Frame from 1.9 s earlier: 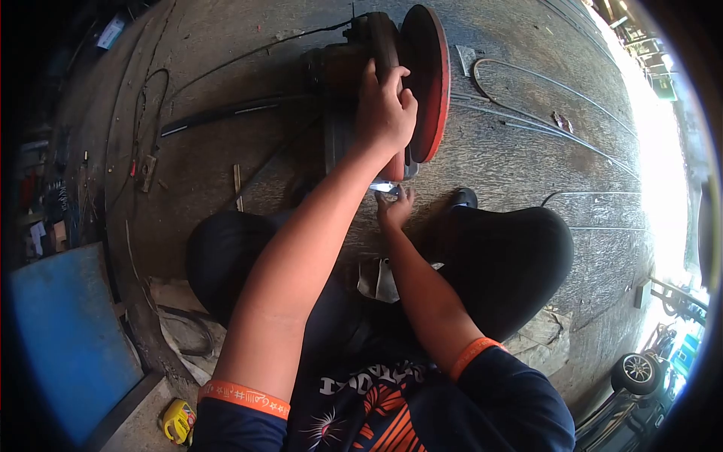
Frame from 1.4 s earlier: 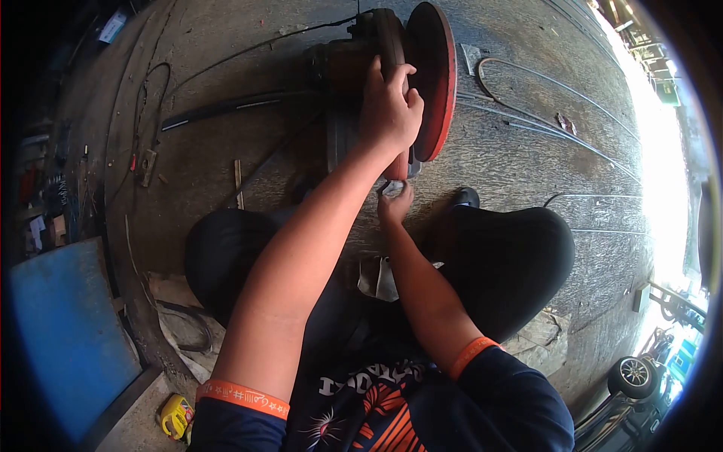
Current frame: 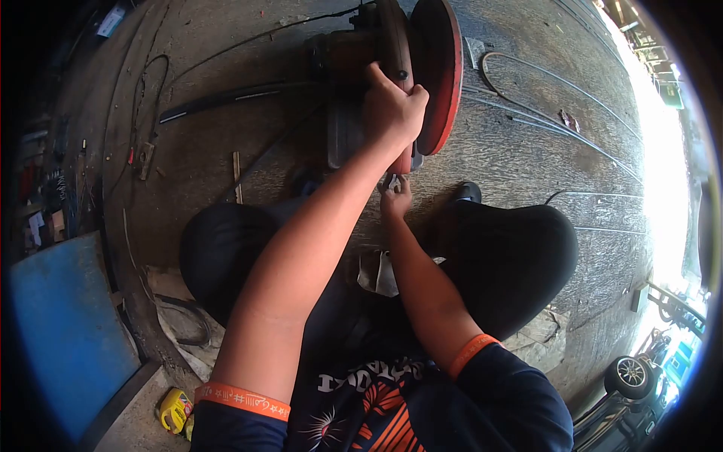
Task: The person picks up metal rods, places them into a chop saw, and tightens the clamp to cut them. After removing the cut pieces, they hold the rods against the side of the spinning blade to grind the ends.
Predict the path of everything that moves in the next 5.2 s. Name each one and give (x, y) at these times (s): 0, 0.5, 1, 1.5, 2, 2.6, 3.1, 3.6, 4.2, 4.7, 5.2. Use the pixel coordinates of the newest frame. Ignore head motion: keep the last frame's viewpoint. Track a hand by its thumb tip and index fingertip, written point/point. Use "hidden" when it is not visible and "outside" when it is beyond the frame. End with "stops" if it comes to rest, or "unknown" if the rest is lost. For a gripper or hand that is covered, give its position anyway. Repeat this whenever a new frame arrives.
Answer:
red chop saw: (404, 72) (404, 73) (404, 66) (419, 39) (416, 39) (420, 36) (418, 35) (420, 39) (418, 36) (421, 33) (426, 31)
left hand: (416, 87)/(382, 71) (417, 87)/(383, 71) (417, 92)/(384, 82) outside/(420, 4) (437, 0)/(424, 9) (441, 1)/(427, 13) (442, 1)/(431, 14) (443, 3)/(426, 12) outside/(431, 15) (445, 0)/(432, 15) (445, 2)/(412, 7)
right hand: (392, 180)/(397, 177) (397, 172)/(391, 171) (392, 173)/(387, 169) (383, 174)/(391, 176) (382, 174)/(384, 177) (377, 180)/(388, 184) (385, 175)/(381, 176) (407, 167)/(391, 176) (410, 168)/(386, 168) (408, 167)/(398, 169) (402, 170)/(392, 173)

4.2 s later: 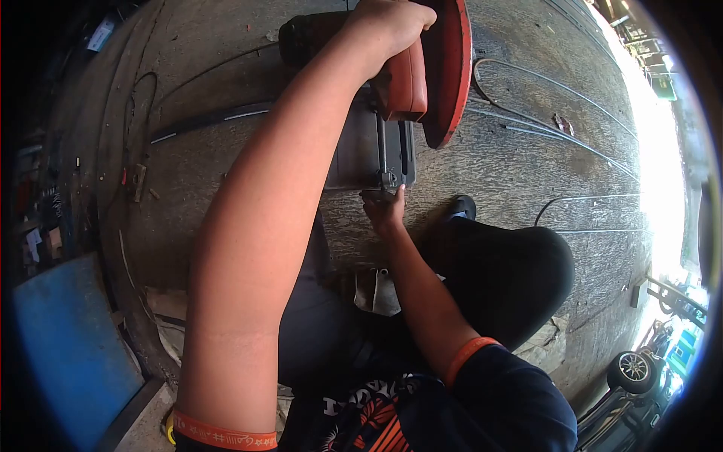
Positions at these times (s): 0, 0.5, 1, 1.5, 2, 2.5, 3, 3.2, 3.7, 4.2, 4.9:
red chop saw: (407, 61) (410, 58) (415, 53) (407, 55) (406, 64) (404, 75) (401, 79) stops
metal clamp screw handle: (381, 195) (383, 195) (383, 194) (400, 214) stops
left hand: (431, 19)/(420, 35) (435, 20)/(421, 36) (435, 20)/(400, 26) (421, 41)/(370, 3) (420, 80)/(406, 88) (411, 104)/(399, 113) (407, 130)/(385, 114) (409, 136)/(388, 116) (408, 139)/(389, 117) (408, 138)/(388, 118) (405, 145)/(386, 122)
right hand: (403, 186)/(378, 186) (401, 185)/(391, 187) (395, 189)/(385, 191) (446, 21)/(472, 1) (444, 60)/(464, 38) (443, 82)/(464, 59) (440, 99)/(463, 75) (437, 102)/(460, 77) (435, 104)/(459, 82) unknown

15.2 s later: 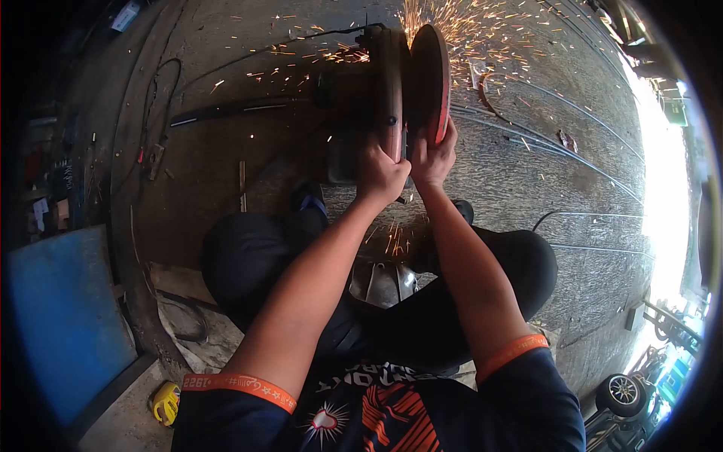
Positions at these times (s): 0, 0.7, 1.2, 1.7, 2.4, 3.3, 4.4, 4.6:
red chop saw: (398, 97) (398, 97) (398, 98) (403, 86) (413, 55) stops
metal clamp screw handle: (401, 200) (401, 200) (401, 200) (401, 200) (386, 194) (391, 199) stops
straight metal rod: (275, 101) (275, 101) (275, 101) (275, 101) (275, 101) (271, 102) (211, 139) (201, 129)
left hand: (400, 158)/(389, 135) (401, 159)/(389, 135) (398, 162)/(387, 139) (413, 122)/(406, 113) (430, 35)/(425, 30) (303, 106)/(301, 114) (155, 159)/(162, 155) (119, 164)/(128, 155)
right hand: (423, 133)/(448, 114) (422, 133)/(448, 114) (422, 137)/(446, 118) (480, 110)/(468, 105) (402, 190)/(378, 186) (339, 240)/(351, 231) (253, 161)/(249, 161) (223, 129)/(220, 119)

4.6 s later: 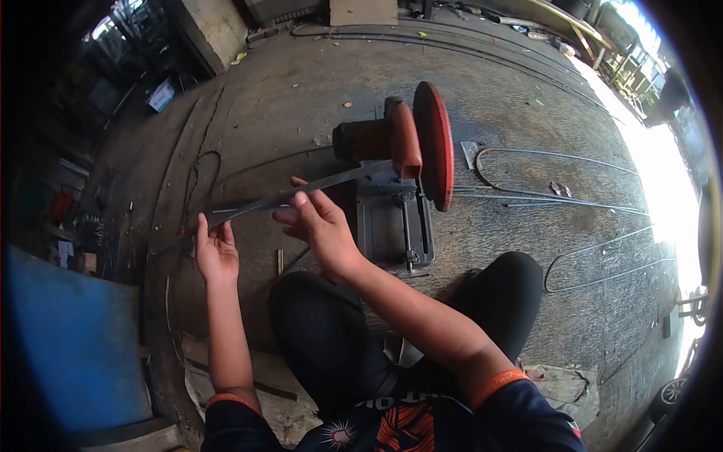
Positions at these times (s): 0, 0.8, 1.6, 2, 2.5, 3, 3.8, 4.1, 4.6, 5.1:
straight metal rod: (277, 199) (444, 109) (564, 38) (584, 160) (475, 217) (460, 219) stops
left hand: (198, 215)/(206, 211) (408, 110)/(418, 110) (501, 18)/(518, 44) (442, 108)/(413, 81) (425, 128)/(412, 120) (425, 125)/(409, 117) stops
right hand: (303, 195)/(293, 193) (521, 137)/(510, 134) (640, 86)/(628, 76) (587, 128)/(578, 126) (463, 212)/(457, 226) (453, 217)/(448, 230) (451, 220)/(451, 223) (452, 221)/(452, 215) (454, 218)/(449, 232) (451, 220)/(450, 222)

